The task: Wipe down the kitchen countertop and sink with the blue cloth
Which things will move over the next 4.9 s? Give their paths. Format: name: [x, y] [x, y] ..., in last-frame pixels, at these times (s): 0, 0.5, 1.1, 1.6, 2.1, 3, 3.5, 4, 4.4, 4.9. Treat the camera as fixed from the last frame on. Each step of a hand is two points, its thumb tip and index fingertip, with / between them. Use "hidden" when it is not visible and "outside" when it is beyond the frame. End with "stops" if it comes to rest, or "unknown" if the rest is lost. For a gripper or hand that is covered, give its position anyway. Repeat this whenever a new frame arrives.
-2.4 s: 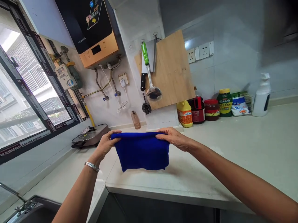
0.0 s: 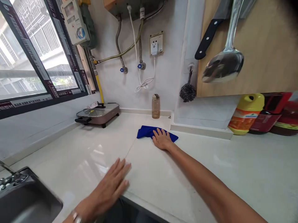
blue cloth: [156, 134] [155, 144] [156, 139] [162, 126] [161, 127] [136, 143] [142, 125] [141, 122] [121, 125] [96, 158]
left hand: [127, 181]/[131, 162] [119, 217]/[122, 184] [112, 207]/[122, 184] [110, 203]/[122, 184] [107, 206]/[124, 183] [102, 215]/[122, 186] [114, 201]/[125, 185] unknown
right hand: [153, 137]/[154, 131] [150, 154]/[154, 144] [147, 140]/[150, 133] [154, 125]/[160, 123] [153, 128]/[158, 125] [129, 146]/[131, 138] [135, 126]/[138, 122] [133, 122]/[138, 121] [113, 127]/[117, 123] [90, 168]/[88, 157]

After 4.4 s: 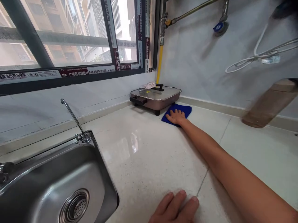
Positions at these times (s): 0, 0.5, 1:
blue cloth: [177, 115] [151, 149] [173, 190]
right hand: [166, 115]/[171, 111] [143, 159]/[140, 143] [164, 201]/[157, 174]

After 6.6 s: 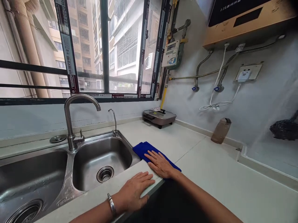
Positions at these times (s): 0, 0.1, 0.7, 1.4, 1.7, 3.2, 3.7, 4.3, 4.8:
blue cloth: [154, 157] [160, 157] [210, 159] [162, 144] [148, 147] [161, 160] [135, 188] [126, 203] [129, 192]
right hand: [148, 163]/[145, 155] [154, 160]/[151, 153] [200, 159]/[200, 153] [151, 143]/[154, 139] [140, 151]/[140, 144] [152, 156]/[151, 148] [122, 187]/[123, 169] [144, 173]/[135, 167] [181, 174]/[174, 177]

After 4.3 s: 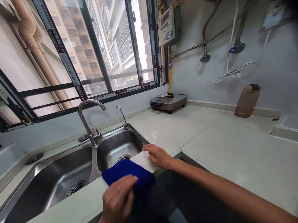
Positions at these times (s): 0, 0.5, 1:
blue cloth: [128, 178] [139, 172] [163, 155]
left hand: [130, 188]/[137, 179] [149, 172]/[138, 157] [173, 158]/[167, 145]
right hand: [150, 156]/[141, 153] [186, 154]/[179, 157] [194, 186]/[197, 185]

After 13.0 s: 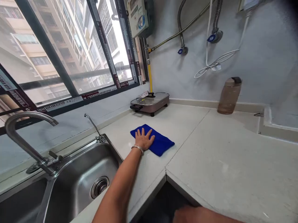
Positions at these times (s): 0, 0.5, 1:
blue cloth: [153, 139] [159, 179] outside
left hand: [155, 138]/[149, 130] [163, 172]/[157, 156] outside/[127, 205]

